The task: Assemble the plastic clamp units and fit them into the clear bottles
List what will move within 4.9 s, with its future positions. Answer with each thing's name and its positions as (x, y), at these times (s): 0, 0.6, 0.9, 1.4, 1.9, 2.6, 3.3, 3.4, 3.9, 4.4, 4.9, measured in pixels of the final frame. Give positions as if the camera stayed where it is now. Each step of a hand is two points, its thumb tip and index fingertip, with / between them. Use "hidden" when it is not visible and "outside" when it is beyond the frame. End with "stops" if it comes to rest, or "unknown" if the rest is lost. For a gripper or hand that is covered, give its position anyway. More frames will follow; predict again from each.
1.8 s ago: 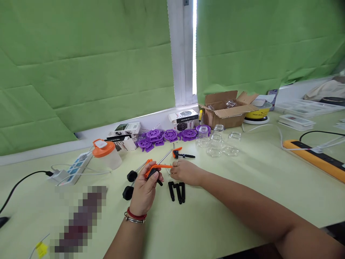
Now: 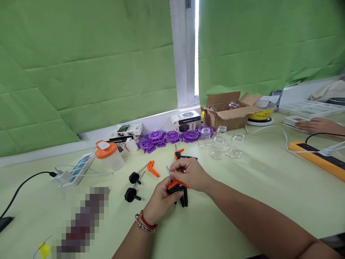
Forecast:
black pump body with metal rod: (174, 189) (170, 191) (163, 180) (157, 176) (161, 176) (164, 177) (165, 176) (165, 176) (165, 176) (162, 174) (165, 173)
orange plastic lever: (178, 183) (177, 185) (169, 175) (163, 170) (167, 169) (168, 168) (168, 168) (168, 168) (167, 168) (166, 169) (163, 170)
black plastic nozzle tube: (186, 197) (186, 197) (186, 197) (190, 188) (182, 192) (179, 190) (179, 187) (179, 187) (179, 187) (176, 191) (178, 188)
small metal spring: (170, 179) (166, 182) (164, 184) (160, 186) (165, 187) (169, 187) (170, 185) (170, 185) (170, 184) (170, 181) (171, 178)
left hand: (183, 191)/(184, 180) (183, 192)/(183, 184) (169, 178)/(169, 168) (160, 171)/(161, 165) (163, 171)/(164, 166) (164, 173)/(164, 165) (164, 173)/(165, 166) (164, 174)/(165, 166) (163, 174)/(166, 167) (163, 176)/(159, 167) (167, 178)/(162, 163)
right hand: (173, 174)/(171, 173) (174, 187)/(169, 192) (182, 175)/(177, 180) (192, 192)/(191, 194) (186, 195)/(181, 193) (183, 196)/(179, 195) (184, 191)/(178, 190) (183, 191)/(178, 189) (184, 191)/(178, 190) (179, 196)/(176, 197) (177, 193)/(177, 194)

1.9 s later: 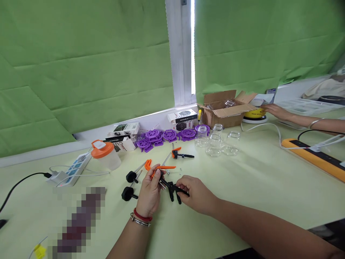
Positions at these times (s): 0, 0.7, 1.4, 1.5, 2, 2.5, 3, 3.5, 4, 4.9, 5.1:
small metal spring: (162, 185) (165, 185) (167, 183) (167, 184) (167, 183) (167, 180) (167, 176) (167, 173) (168, 174) (169, 176) (169, 177)
left hand: (159, 170)/(161, 165) (160, 171)/(161, 164) (160, 172)/(162, 165) (160, 172)/(162, 165) (160, 173)/(162, 166) (159, 175)/(155, 166) (163, 177)/(159, 162) (162, 176)/(161, 162) (165, 179)/(162, 164) stops
right hand: (183, 193)/(178, 191) (179, 194)/(176, 192) (180, 189)/(174, 188) (180, 189)/(174, 187) (180, 189)/(174, 188) (175, 194)/(173, 195) (174, 191)/(173, 192) (176, 190)/(171, 181) (178, 188)/(174, 184) (177, 188)/(170, 181) (178, 188)/(170, 181)

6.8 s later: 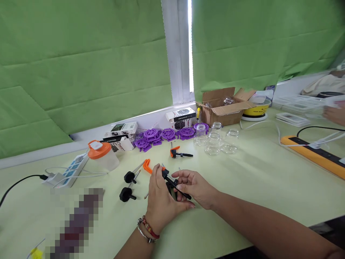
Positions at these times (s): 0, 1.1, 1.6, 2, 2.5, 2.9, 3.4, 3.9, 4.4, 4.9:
black pump body with metal rod: (165, 173) (164, 175) (158, 176) (157, 177) (159, 179) (161, 181) (164, 183) (164, 183) (160, 179) (159, 178)
orange plastic lever: (163, 169) (163, 171) (157, 170) (156, 170) (158, 173) (157, 188) (159, 191) (158, 190) (155, 187) (154, 186)
black plastic nozzle tube: (179, 189) (176, 190) (165, 188) (160, 188) (162, 189) (161, 192) (163, 192) (163, 191) (162, 188) (163, 186)
left hand: (192, 203)/(163, 166) (183, 194)/(162, 165) (176, 190)/(156, 165) (174, 190)/(156, 165) (175, 192)/(160, 169) (176, 194)/(164, 172) (178, 198)/(167, 174) (177, 196)/(168, 174) (174, 192)/(162, 171) (174, 192)/(161, 171)
right hand: (176, 187)/(173, 177) (182, 172)/(179, 168) (183, 169)/(178, 168) (180, 173)/(178, 176) (174, 180)/(173, 180) (174, 186)/(172, 185) (176, 186)/(173, 188) (174, 187)/(174, 186) (174, 190)/(171, 185) (177, 194)/(170, 185)

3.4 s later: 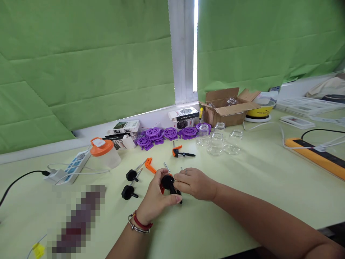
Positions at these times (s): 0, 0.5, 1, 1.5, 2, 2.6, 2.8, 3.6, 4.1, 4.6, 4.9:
black pump body with metal rod: (168, 181) (167, 181) (163, 178) (162, 177) (162, 177) (161, 174) (162, 172) (162, 166) (160, 174) (160, 153) (161, 152)
orange plastic lever: (162, 189) (162, 188) (159, 186) (157, 184) (157, 184) hidden hidden (160, 158) (159, 164) (164, 147) (165, 148)
black plastic nozzle tube: (173, 190) (173, 189) (172, 185) (172, 184) (173, 185) (174, 184) (175, 183) (180, 168) (173, 174) (168, 155) (172, 156)
left hand: (181, 197)/(170, 173) (180, 195)/(170, 173) (177, 191)/(165, 170) (177, 191)/(164, 169) (178, 192)/(164, 170) (180, 193)/(163, 167) (181, 193)/(163, 166) (156, 174)/(157, 161) (159, 169)/(163, 170) (148, 167)/(143, 163) (146, 168)/(141, 165)
right hand: (179, 185)/(176, 187) (177, 186)/(176, 185) (177, 189)/(174, 184) (180, 194)/(172, 184) (183, 193)/(174, 184) (173, 187)/(176, 197) (173, 187)/(175, 196) (182, 174)/(181, 174) (177, 173)/(175, 170) (171, 155)/(172, 156) (174, 154)/(172, 154)

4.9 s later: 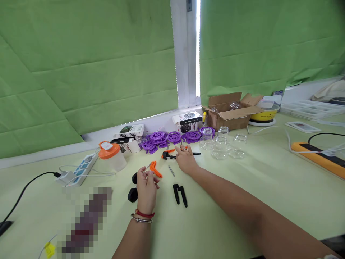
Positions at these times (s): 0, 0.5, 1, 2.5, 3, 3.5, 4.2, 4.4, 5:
black pump body with metal rod: (133, 195) (133, 195) (135, 194) (173, 186) (175, 187) (155, 175) (157, 175) (155, 174) (153, 173)
orange plastic lever: (155, 169) (155, 169) (154, 170) (184, 178) (185, 180) (165, 167) (164, 167) (160, 166) (159, 167)
black plastic nozzle tube: (183, 196) (183, 196) (183, 196) (183, 196) (183, 196) (184, 195) (189, 192) stops
left hand: (152, 171)/(147, 167) (144, 170)/(140, 166) (143, 188)/(136, 194) (184, 188)/(175, 175) (184, 189)/(181, 174) (162, 172)/(157, 164) (158, 169)/(155, 164) stops
right hand: (178, 157)/(176, 158) (163, 168)/(164, 168) (159, 173)/(162, 175) (188, 182)/(185, 184) (188, 183)/(188, 186) (181, 195)/(185, 190) (179, 176)/(180, 177) (174, 175)/(175, 174) (180, 166)/(182, 167)

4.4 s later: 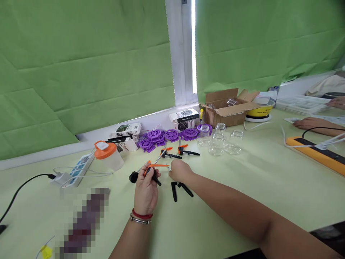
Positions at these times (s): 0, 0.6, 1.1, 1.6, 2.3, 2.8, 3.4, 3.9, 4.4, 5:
black pump body with metal rod: (151, 173) (150, 172) (172, 181) (174, 182) (167, 177) (164, 175) (164, 174) (162, 174) (161, 174) (162, 171)
orange plastic lever: (156, 165) (156, 166) (180, 176) (181, 178) (168, 171) (170, 169) (168, 167) (166, 167) (166, 167) (164, 171)
black plastic nozzle tube: (186, 189) (186, 189) (186, 189) (186, 189) (186, 189) (184, 184) (177, 186) (176, 186) (174, 185) (173, 184)
small metal spring: hidden hidden (172, 161) (171, 171) hidden hidden (168, 183) (167, 183) (166, 183) hidden
left hand: (153, 168)/(150, 162) (153, 168)/(151, 162) (178, 180)/(176, 170) (180, 181)/(179, 174) (170, 173)/(170, 165) (169, 171)/(165, 166) (167, 171)/(164, 166) stops
right hand: (172, 173)/(173, 172) (177, 164)/(179, 164) (179, 157)/(177, 159) (171, 165)/(172, 162) (169, 171)/(166, 174) (188, 189)/(192, 190) (183, 193)/(185, 193) (181, 193)/(181, 191) (177, 195)/(180, 189) (174, 193)/(177, 188)

